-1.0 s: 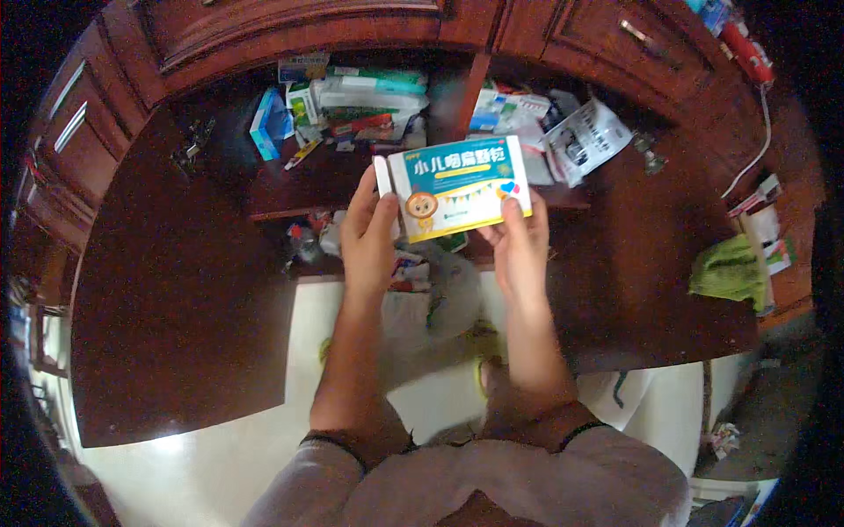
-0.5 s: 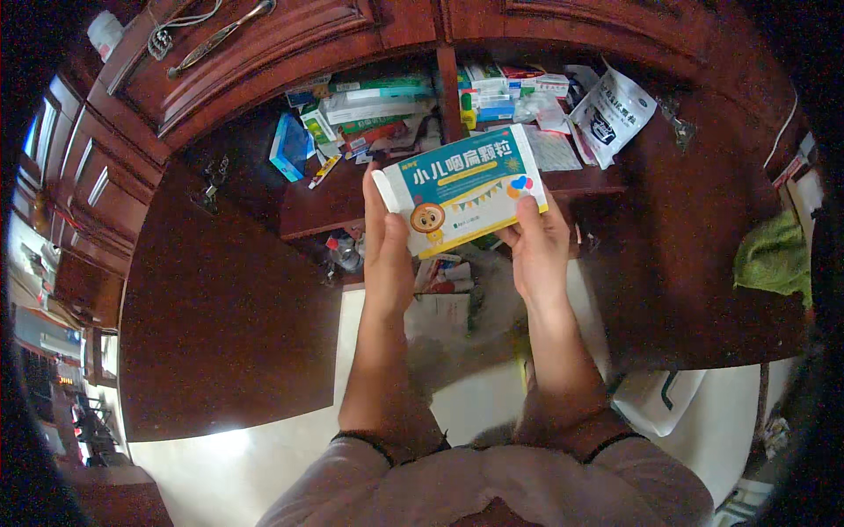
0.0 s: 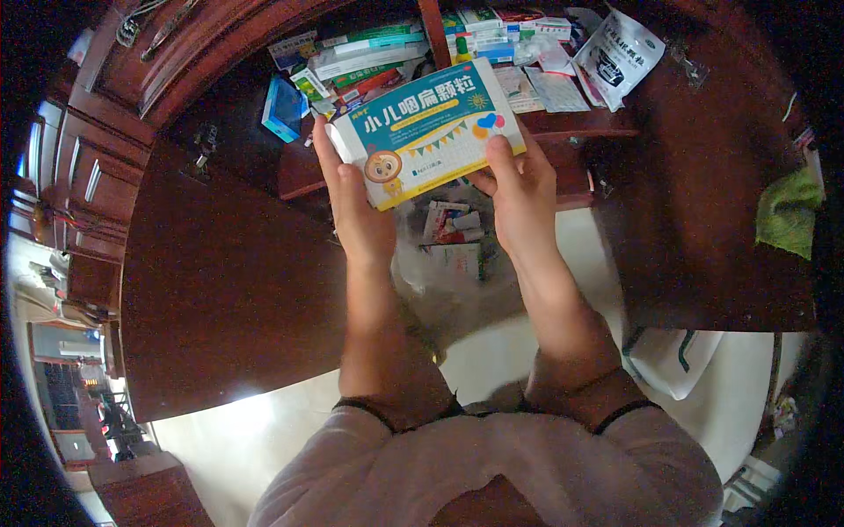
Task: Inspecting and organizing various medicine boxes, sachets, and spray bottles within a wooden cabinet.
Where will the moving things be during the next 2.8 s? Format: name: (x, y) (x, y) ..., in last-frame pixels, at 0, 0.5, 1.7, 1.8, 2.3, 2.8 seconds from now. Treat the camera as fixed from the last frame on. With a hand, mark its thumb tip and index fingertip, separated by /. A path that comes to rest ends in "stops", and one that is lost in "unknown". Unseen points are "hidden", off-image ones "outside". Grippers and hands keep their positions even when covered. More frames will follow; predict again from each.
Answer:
left hand: (343, 161)/(317, 124) (339, 161)/(316, 123) (323, 164)/(319, 110) (309, 182)/(329, 99) (465, 190)/(340, 102) (441, 171)/(379, 125)
right hand: (497, 138)/(494, 114) (493, 144)/(501, 110) (493, 139)/(482, 127) (501, 132)/(484, 125) (483, 139)/(436, 152) (483, 143)/(458, 137)

